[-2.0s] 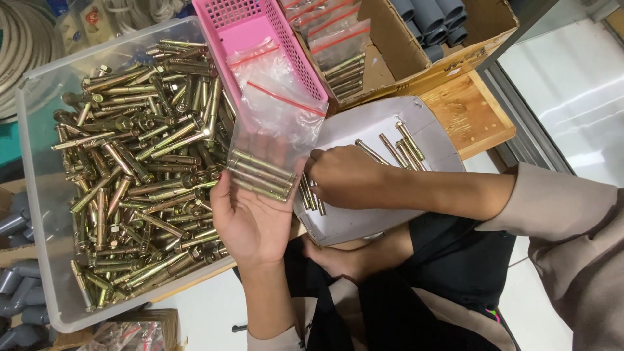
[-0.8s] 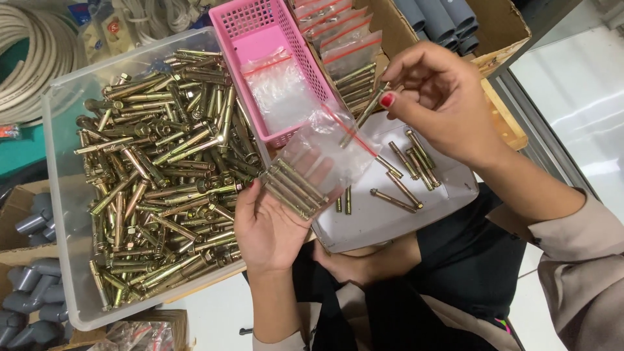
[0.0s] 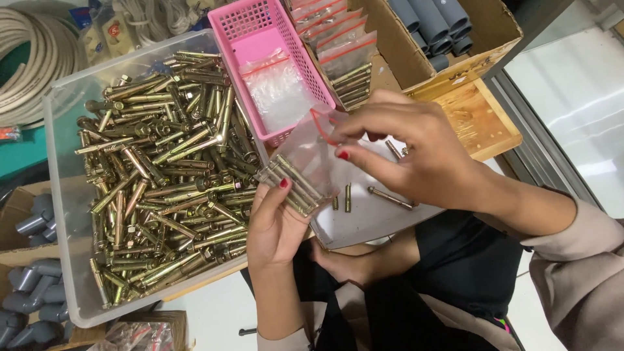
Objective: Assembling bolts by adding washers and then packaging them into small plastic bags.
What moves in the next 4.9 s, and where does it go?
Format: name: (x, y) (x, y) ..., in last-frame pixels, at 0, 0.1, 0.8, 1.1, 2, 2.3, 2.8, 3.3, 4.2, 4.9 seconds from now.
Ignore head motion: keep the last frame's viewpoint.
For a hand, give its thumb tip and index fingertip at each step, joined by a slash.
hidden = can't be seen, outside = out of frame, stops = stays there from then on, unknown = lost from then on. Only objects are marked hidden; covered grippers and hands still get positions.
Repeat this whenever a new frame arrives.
clear zip bag of bolts with red seal: (304, 164) (301, 164) (284, 152) (284, 152) (307, 165) (308, 168) (295, 171) (311, 159) (314, 176) (286, 168)
brass-colored anchor bolt: (348, 194) (348, 194) (348, 194) (357, 194) (385, 97) (346, 150) (314, 166) hidden hidden hidden
left hand: (289, 185)/(290, 144) (291, 185)/(296, 146) (266, 174)/(268, 162) (264, 176)/(268, 164) (283, 183)/(284, 166) (285, 184)/(286, 157) (283, 181)/(288, 156) (293, 186)/(300, 164) (302, 180)/(316, 171) (263, 174)/(273, 172)
right hand: (345, 157)/(337, 139) (337, 155)/(327, 142) (363, 134)/(357, 136) (369, 194)/(357, 197) (396, 104)/(442, 50) (360, 148)/(365, 111) (331, 169)/(306, 123) (325, 133)/(305, 89) (337, 152)/(330, 123) (332, 196)/(333, 193)

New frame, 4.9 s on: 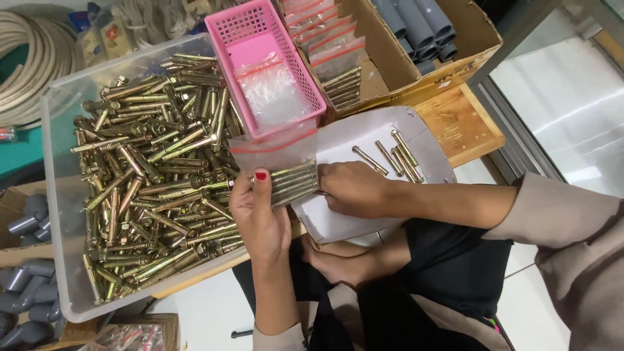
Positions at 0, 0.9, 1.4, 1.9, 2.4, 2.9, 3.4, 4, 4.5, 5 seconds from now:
clear zip bag of bolts with red seal: (281, 168) (313, 186) (314, 188) (321, 183) (323, 189) (342, 178) (350, 173) (358, 170) stops
left hand: (259, 173)/(269, 171) (292, 182)/(302, 168) (290, 182)/(305, 174) (307, 180)/(314, 171) (299, 181)/(308, 170) (332, 177)/(336, 167) (327, 166)/(338, 168) (334, 169)/(335, 164) (331, 176)/(329, 170) (331, 177)/(330, 170)
right hand: (327, 196)/(328, 194) (340, 175)/(323, 162) (341, 179)/(299, 161) (331, 190)/(317, 142) (331, 171)/(333, 160) (350, 164)/(367, 157) (371, 167)/(365, 161) (383, 161)/(379, 159) (387, 169)/(380, 160) (386, 168)/(381, 160)

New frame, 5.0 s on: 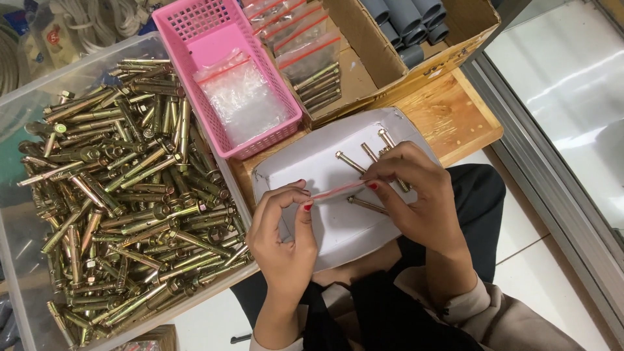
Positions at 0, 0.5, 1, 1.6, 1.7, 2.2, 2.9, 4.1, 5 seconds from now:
clear zip bag of bolts with red seal: (336, 193) (339, 196) (340, 197) (339, 200) (340, 203) (339, 208) (338, 211) (344, 217) (344, 211)
left hand: (309, 205)/(307, 199) (312, 211)/(311, 203) (322, 211)/(317, 201) (326, 218)/(326, 207) (330, 218)/(330, 210) (333, 222)/(333, 216) (339, 222)/(337, 217) (339, 226)/(324, 229) (335, 222)/(324, 222)
right hand: (372, 188)/(366, 181) (372, 193)/(366, 183) (366, 196)/(361, 188) (364, 206)/(360, 196) (362, 206)/(359, 198) (359, 213)/(356, 204) (357, 218)/(353, 210) (357, 217)/(384, 215) (360, 207)/(384, 208)

